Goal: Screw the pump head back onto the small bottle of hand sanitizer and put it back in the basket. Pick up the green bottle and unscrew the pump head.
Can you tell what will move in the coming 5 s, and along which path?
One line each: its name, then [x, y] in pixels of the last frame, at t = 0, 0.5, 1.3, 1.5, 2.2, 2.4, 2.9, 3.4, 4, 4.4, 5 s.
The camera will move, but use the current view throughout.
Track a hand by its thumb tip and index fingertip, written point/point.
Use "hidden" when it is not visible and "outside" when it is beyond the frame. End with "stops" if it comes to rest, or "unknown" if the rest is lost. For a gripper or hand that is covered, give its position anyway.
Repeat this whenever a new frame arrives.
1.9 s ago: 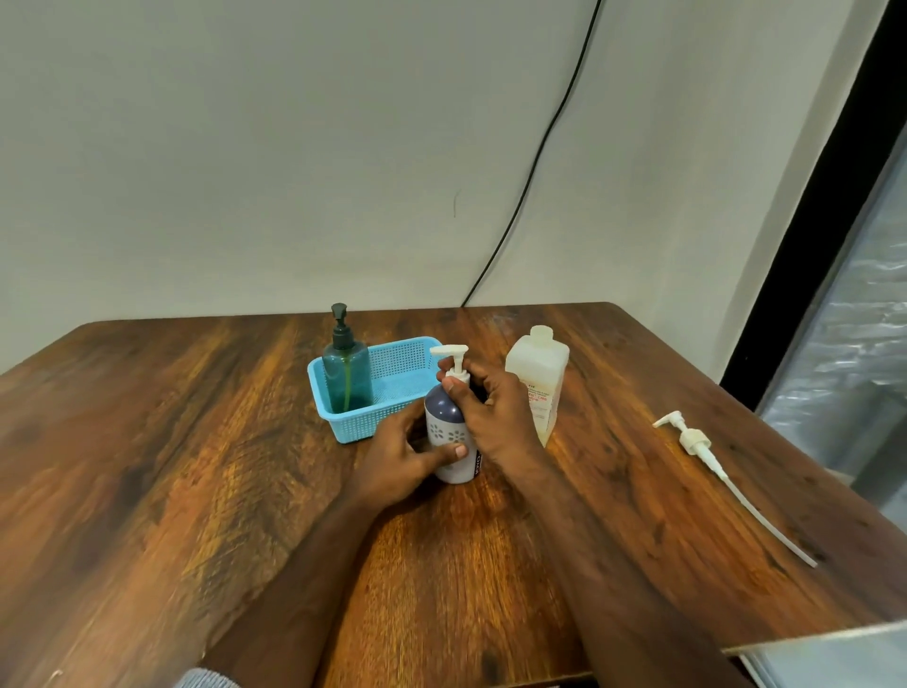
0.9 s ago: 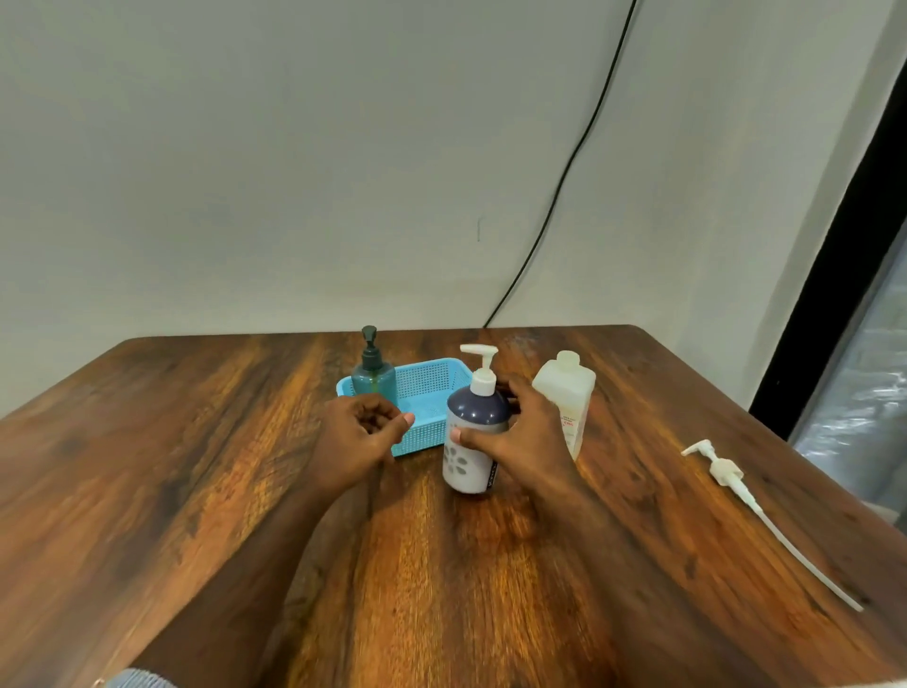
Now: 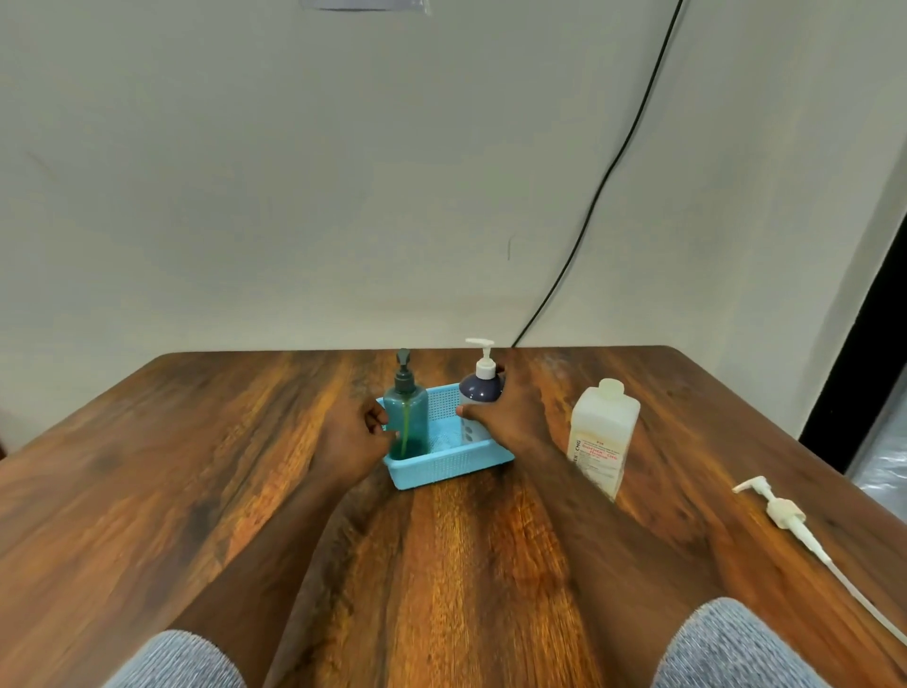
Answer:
green bottle: [407, 421] [405, 418] [487, 444] [515, 487] [511, 492] [510, 495] [513, 489] [513, 491] [506, 501] [526, 495] [551, 498]
green pump head with yellow tube: [404, 379] [404, 376] [500, 383] [539, 430] [532, 440] [538, 444] [534, 436] [538, 435] [575, 420] [675, 375] [710, 540]
left hand: [392, 436]/[388, 426] [419, 431]/[386, 382] [524, 437]/[485, 385] [550, 490]/[525, 430] [535, 490]/[510, 435] [533, 497]/[514, 439] [533, 490]/[511, 432] [536, 487]/[516, 434] [529, 496]/[517, 449] [541, 497]/[522, 438] [564, 515]/[541, 444]
right hand: [455, 409]/[485, 373] [459, 418]/[490, 381] [525, 422]/[521, 393] [526, 439]/[540, 424] [539, 449]/[540, 415] [522, 448]/[560, 418] [542, 448]/[567, 418] [537, 446]/[568, 417] [575, 430]/[605, 405] [662, 384]/[703, 360] [697, 540]/[702, 524]

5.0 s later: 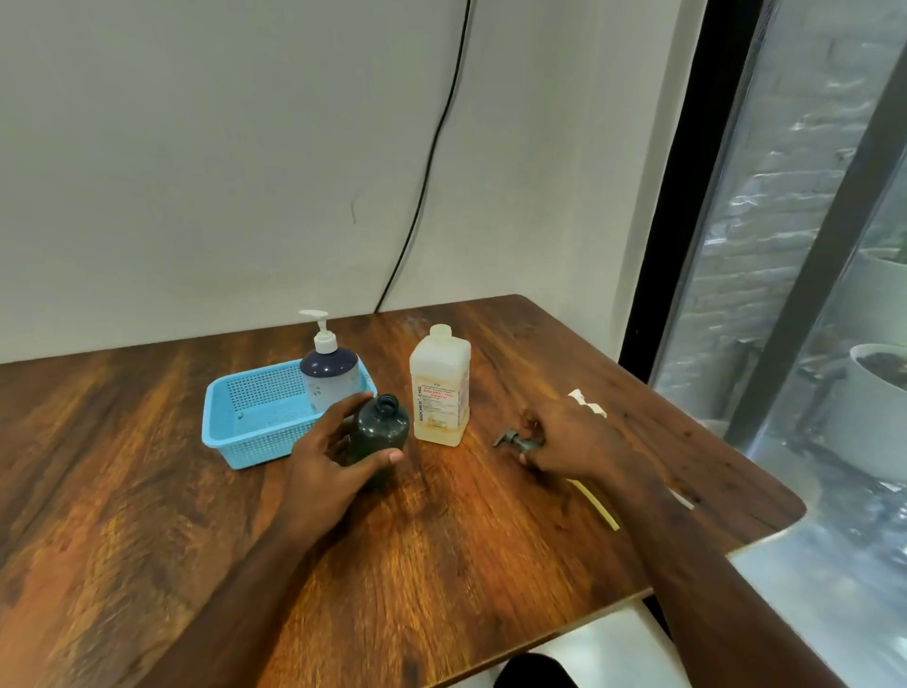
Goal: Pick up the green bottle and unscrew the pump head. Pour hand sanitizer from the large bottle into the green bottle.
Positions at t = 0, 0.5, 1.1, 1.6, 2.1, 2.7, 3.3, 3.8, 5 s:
green bottle: [376, 440] [352, 438] [349, 442] [346, 440] [343, 437] stops
large translucent sanitizer bottle: [441, 387] [441, 387] [435, 385] [411, 375] [406, 380] [404, 379] [407, 378] [412, 372] [413, 364]
left hand: [400, 455]/[373, 395] [378, 439]/[341, 387] [373, 437]/[342, 393] [371, 435]/[344, 393] [368, 437]/[342, 390] [368, 436]/[342, 392] [368, 437]/[340, 393] [369, 435]/[341, 392] [360, 435]/[341, 394]
right hand: [523, 451]/[527, 437] [439, 408]/[481, 346] [418, 399]/[461, 354] [399, 397]/[431, 344] [405, 403]/[420, 351] [401, 401]/[416, 352] [405, 401]/[414, 347] [411, 397]/[415, 342] [414, 394]/[409, 337]

